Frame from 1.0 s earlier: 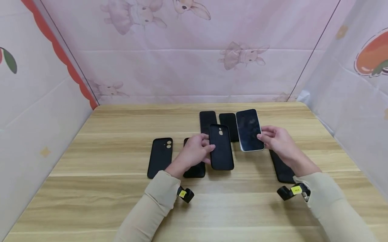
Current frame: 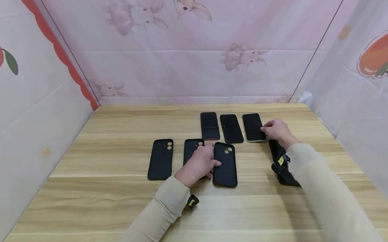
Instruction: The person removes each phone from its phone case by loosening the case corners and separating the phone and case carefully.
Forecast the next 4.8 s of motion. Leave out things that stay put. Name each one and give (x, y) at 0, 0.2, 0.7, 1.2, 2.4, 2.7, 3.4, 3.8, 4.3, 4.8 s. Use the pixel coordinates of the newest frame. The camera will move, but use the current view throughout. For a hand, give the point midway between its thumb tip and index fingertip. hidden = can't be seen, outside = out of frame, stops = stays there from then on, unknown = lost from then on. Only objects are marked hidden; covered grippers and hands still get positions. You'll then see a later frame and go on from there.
small black phone case: (224, 165) (224, 166) (227, 176) stops
large black smartphone: (282, 161) (282, 161) (282, 161) (282, 161) (275, 164) (260, 159) (233, 165) (225, 166) (223, 163) (222, 163)
large black phone case: (282, 161) (282, 161) (282, 161) (282, 161) (275, 164) (260, 159) (233, 165) (225, 166) (223, 163) (222, 163)
left hand: (216, 160) (215, 160) (228, 151) (261, 155) (268, 157) (252, 149) (227, 149) (222, 149) (220, 146) (219, 146)
right hand: (258, 129) (260, 128) (282, 138) (291, 156) (274, 155) (264, 147) (237, 135) (231, 137) (235, 132) (234, 130)

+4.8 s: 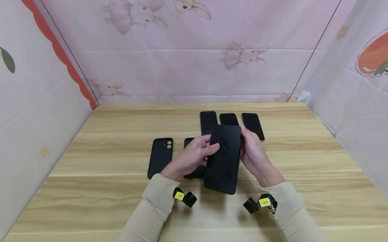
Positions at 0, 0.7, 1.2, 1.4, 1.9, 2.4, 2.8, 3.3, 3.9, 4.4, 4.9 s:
large black smartphone: (222, 159) (210, 143) (209, 137) (208, 135) (208, 138) (208, 137) (209, 136) (211, 137) (209, 139) (212, 140) (227, 140)
large black phone case: (222, 159) (210, 143) (209, 137) (208, 135) (209, 137) (210, 136) (210, 135) (212, 136) (211, 137) (213, 139) (224, 141)
left hand: (219, 144) (203, 129) (202, 131) (201, 130) (201, 133) (200, 131) (201, 131) (203, 133) (201, 136) (205, 137) (215, 140)
right hand: (234, 128) (215, 149) (213, 146) (212, 148) (212, 149) (214, 149) (212, 146) (212, 143) (217, 145) (220, 145) (236, 144)

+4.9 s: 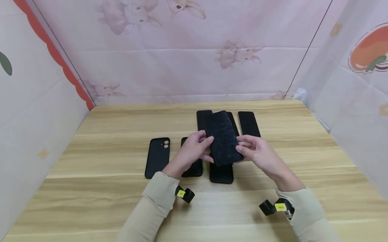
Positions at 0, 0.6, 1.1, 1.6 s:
large black smartphone: (223, 138) (254, 134) (278, 131) (278, 133)
large black phone case: (220, 140) (236, 144) (250, 154) (255, 160)
left hand: (211, 139) (225, 137) (238, 144) (248, 154)
right hand: (232, 143) (263, 140) (284, 136) (285, 136)

